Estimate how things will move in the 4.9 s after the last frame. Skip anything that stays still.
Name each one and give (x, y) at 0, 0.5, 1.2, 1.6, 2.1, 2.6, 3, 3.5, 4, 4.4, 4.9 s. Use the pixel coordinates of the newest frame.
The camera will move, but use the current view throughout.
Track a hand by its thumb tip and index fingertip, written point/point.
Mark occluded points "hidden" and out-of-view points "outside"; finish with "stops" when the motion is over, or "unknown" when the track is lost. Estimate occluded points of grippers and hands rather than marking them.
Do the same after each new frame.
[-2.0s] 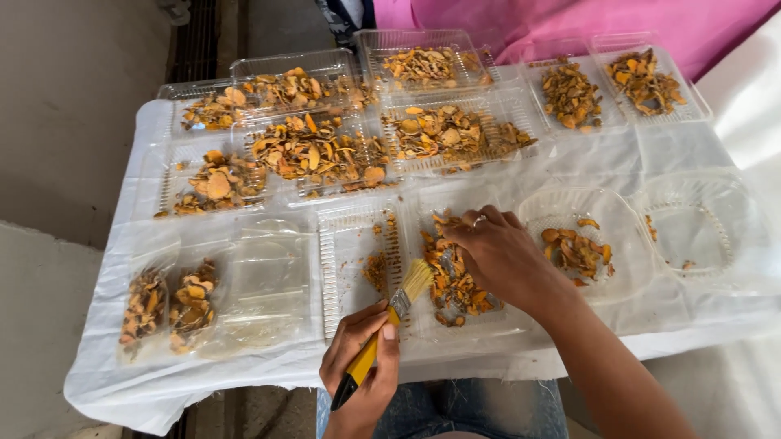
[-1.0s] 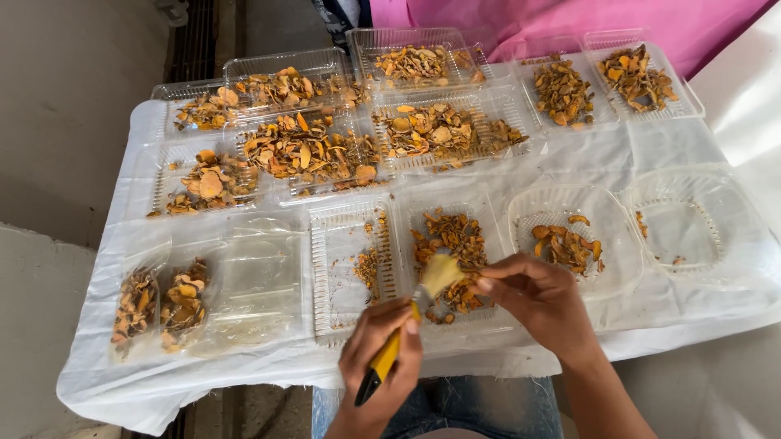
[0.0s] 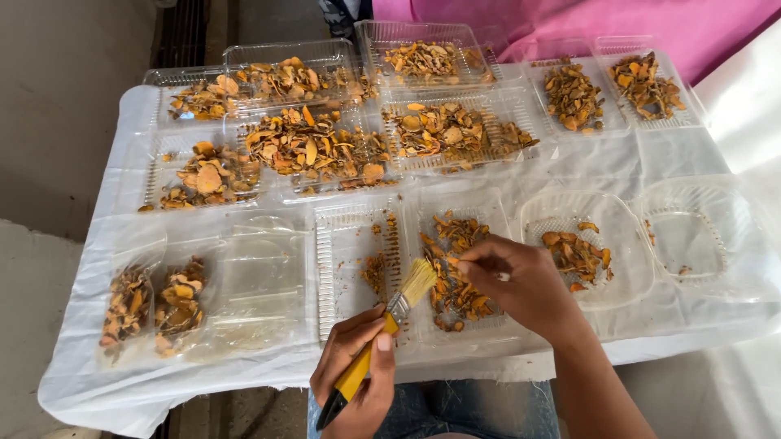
yellow-handled paintbrush: (376, 339) (429, 336) (393, 332) (404, 338) (406, 336) (390, 334) (395, 336) (432, 346) (392, 337) (382, 336) (398, 349)
dried turmeric slice: (454, 261) (488, 268) hidden hidden hidden hidden hidden hidden hidden hidden hidden
dried turmeric slice: hidden hidden hidden (467, 254) (541, 260) hidden hidden hidden hidden hidden hidden
dried turmeric slice: hidden hidden hidden hidden hidden hidden (464, 265) (485, 272) hidden hidden hidden
left hand: (388, 340)/(387, 326) (437, 341)/(433, 329) (404, 332)/(398, 317) (415, 340)/(410, 325) (419, 333)/(412, 322) (401, 331)/(396, 317) (407, 337)/(401, 321) (439, 347)/(434, 336) (400, 332)/(398, 321) (392, 332)/(390, 321) (409, 354)/(405, 335)
right hand: (463, 269)/(461, 267) (500, 281)/(502, 270) (477, 243)/(468, 247) (482, 261)/(473, 251) (547, 269)/(544, 258) (485, 273)/(472, 271) (474, 275)/(469, 272) (491, 283)/(485, 275) (561, 265)/(547, 248) (465, 279)/(454, 278) (476, 284)/(473, 276)

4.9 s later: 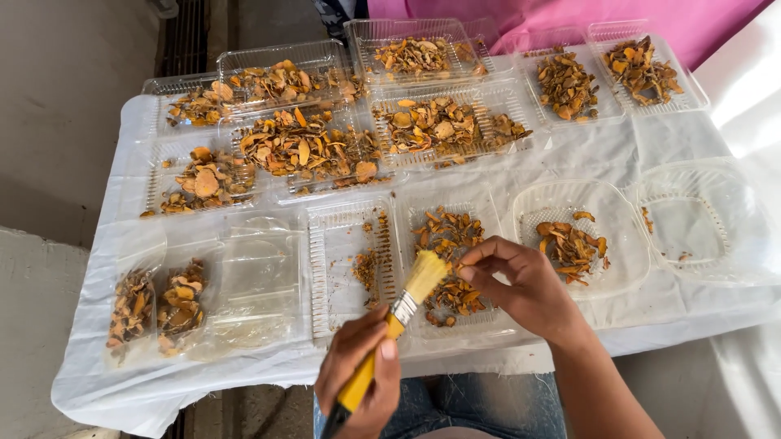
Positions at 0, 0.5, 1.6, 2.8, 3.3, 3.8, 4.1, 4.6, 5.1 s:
yellow-handled paintbrush: (384, 339) (404, 332) (370, 327) (420, 332) (383, 328) (376, 324) (376, 327) (412, 346) (410, 344)
dried turmeric slice: (459, 267) (509, 261) hidden hidden hidden hidden hidden hidden hidden
dried turmeric slice: hidden hidden (444, 260) (472, 255) (583, 242) hidden hidden hidden hidden
dried turmeric slice: hidden hidden hidden hidden hidden hidden (463, 263) (474, 261) (494, 262)
left hand: (395, 343)/(391, 325) (415, 330)/(412, 319) (378, 323)/(375, 312) (438, 330)/(432, 320) (393, 323)/(387, 312) (387, 320)/(382, 307) (388, 325)/(383, 314) (420, 345)/(414, 331) (422, 341)/(417, 335)
right hand: (464, 275)/(461, 267) (517, 269)/(515, 264) (457, 264)/(455, 261) (479, 270)/(476, 254) (591, 252)/(589, 243) (481, 259)/(473, 251) (472, 260)/(467, 253) (474, 272)/(473, 261) (504, 275)/(502, 258)

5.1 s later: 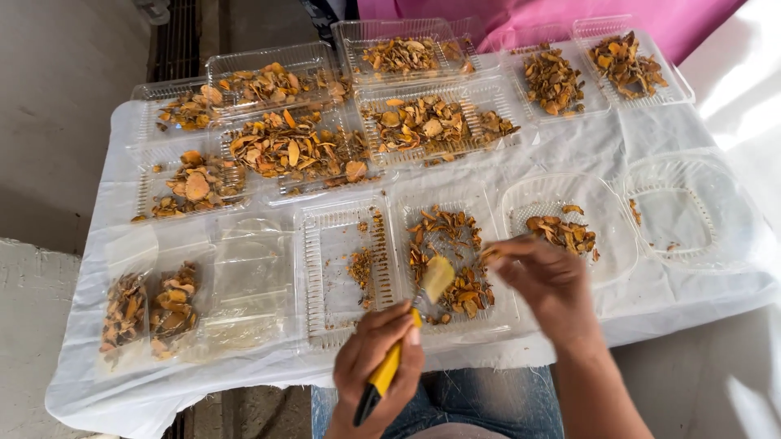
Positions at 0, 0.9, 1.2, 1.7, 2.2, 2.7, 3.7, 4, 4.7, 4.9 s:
yellow-handled paintbrush: (405, 337) (367, 326) (372, 327) (377, 341) (409, 344) (381, 334) (421, 348) (421, 351) (370, 337) (361, 341)
dried turmeric slice: hidden (470, 299) (468, 300) (456, 262) (473, 256) hidden hidden hidden hidden hidden
left hand: (416, 333)/(411, 327) (377, 322)/(372, 309) (383, 324)/(377, 312) (387, 345)/(381, 329) (421, 338)/(415, 329) (391, 327)/(388, 317) (424, 360)/(419, 345) (430, 354)/(426, 340) (375, 338)/(370, 323) (366, 344)/(361, 331)
right hand: (497, 268)/(495, 251) (470, 308)/(469, 295) (469, 308)/(470, 294) (463, 271)/(456, 261) (483, 265)/(473, 254) (492, 272)/(498, 255) (472, 272)/(462, 263) (475, 276)/(465, 264) (517, 261)/(506, 237) (451, 284)/(438, 258)

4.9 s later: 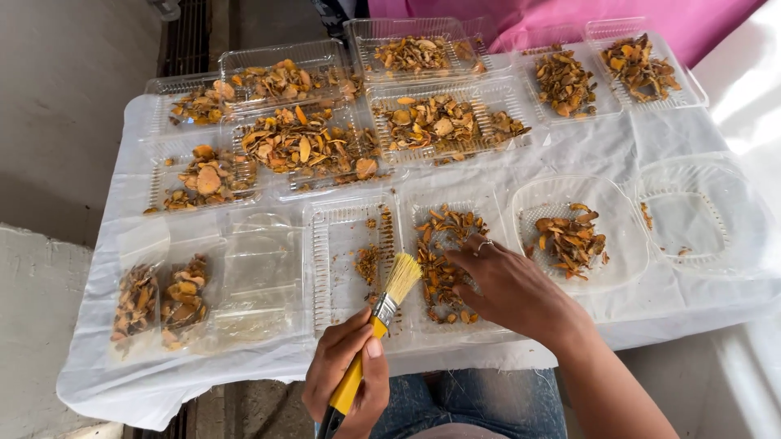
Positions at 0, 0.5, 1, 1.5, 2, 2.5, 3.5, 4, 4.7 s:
yellow-handled paintbrush: (370, 339) (396, 346) (420, 333) (381, 326) (360, 326) (365, 325) (428, 330) (431, 325) (358, 329)
dried turmeric slice: hidden (461, 262) (471, 258) (576, 226) hidden hidden hidden hidden hidden
left hand: (374, 342)/(369, 329) (402, 348)/(396, 335) (423, 338)/(419, 325) (392, 322)/(388, 310) (370, 325)/(366, 310) (374, 324)/(372, 310) (429, 334)/(426, 322) (436, 327)/(431, 320) (364, 324)/(363, 314)
right hand: (458, 283)/(445, 258) (470, 274)/(463, 266) (477, 275)/(469, 261) (582, 241)/(573, 228) (445, 263)/(426, 233) (445, 279)/(447, 278) (487, 274)/(479, 260) (490, 279)/(481, 261) (460, 279)/(434, 251)

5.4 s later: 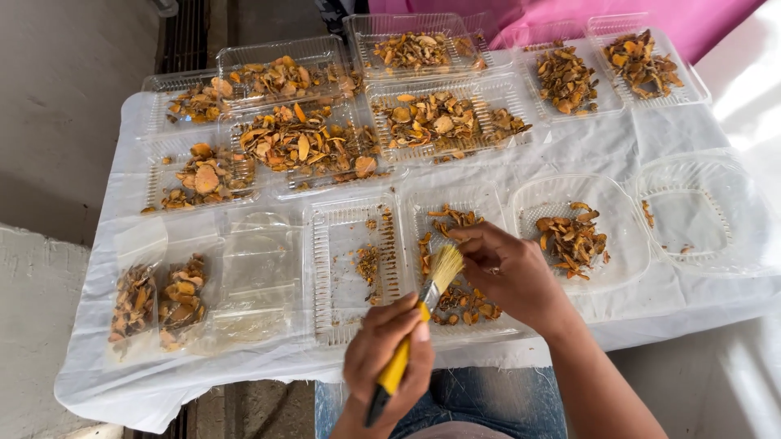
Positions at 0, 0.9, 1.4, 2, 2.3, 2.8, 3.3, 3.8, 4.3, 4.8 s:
yellow-handled paintbrush: (412, 327) (378, 317) (375, 322) (433, 334) (388, 322) (369, 317) (366, 321) (366, 324) (418, 337) (443, 338)
dried turmeric slice: hidden hidden (442, 284) (487, 267) (580, 243) hidden hidden hidden hidden hidden
left hand: (420, 322)/(415, 312) (389, 313)/(383, 302) (385, 314)/(381, 304) (437, 333)/(433, 324) (399, 315)/(396, 305) (379, 313)/(377, 302) (376, 315)/(373, 305) (375, 318)/(373, 308) (431, 333)/(429, 325) (456, 334)/(449, 324)
right hand: (463, 264)/(452, 235) (460, 308)/(447, 274) (452, 288)/(451, 287) (481, 288)/(476, 272) (585, 251)/(573, 241) (480, 282)/(479, 265) (448, 313)/(452, 293) (461, 297)/(464, 302) (504, 260)/(497, 244) (499, 255)/(491, 237)

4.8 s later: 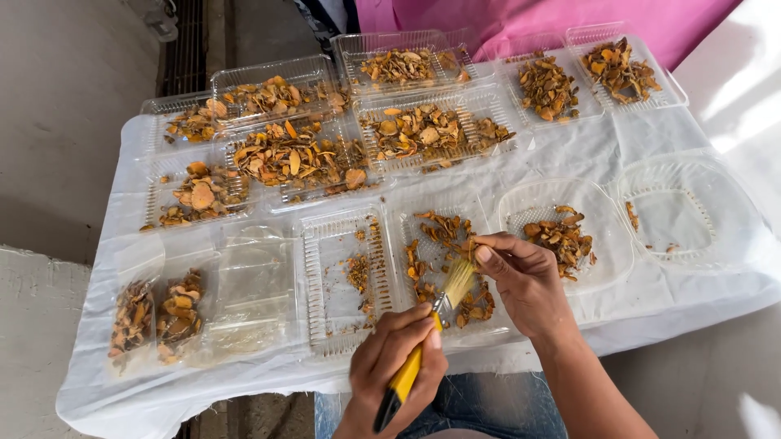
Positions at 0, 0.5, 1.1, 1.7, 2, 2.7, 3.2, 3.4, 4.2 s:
yellow-handled paintbrush: (425, 339) (374, 333) (354, 333) (351, 329) (354, 326) (387, 324) (396, 325) (406, 319) (346, 329)
dried turmeric slice: (471, 248) (562, 216) hidden hidden hidden hidden hidden hidden hidden
dried turmeric slice: hidden hidden hidden hidden (434, 238) (446, 247) (449, 251) (456, 244) hidden
left hand: (437, 334)/(430, 326) (384, 333)/(380, 319) (364, 329)/(359, 313) (361, 323)/(359, 314) (364, 323)/(360, 312) (400, 320)/(397, 311) (403, 320)/(402, 312) (410, 324)/(409, 316) (356, 324)/(353, 312)
right hand: (482, 258)/(474, 241) (561, 239)/(555, 219) (461, 218)/(461, 230) (446, 241)/(441, 240) (444, 248)/(435, 238) (453, 261)/(447, 247) (456, 261)/(451, 249) (466, 256)/(461, 243) (504, 251)/(495, 236)

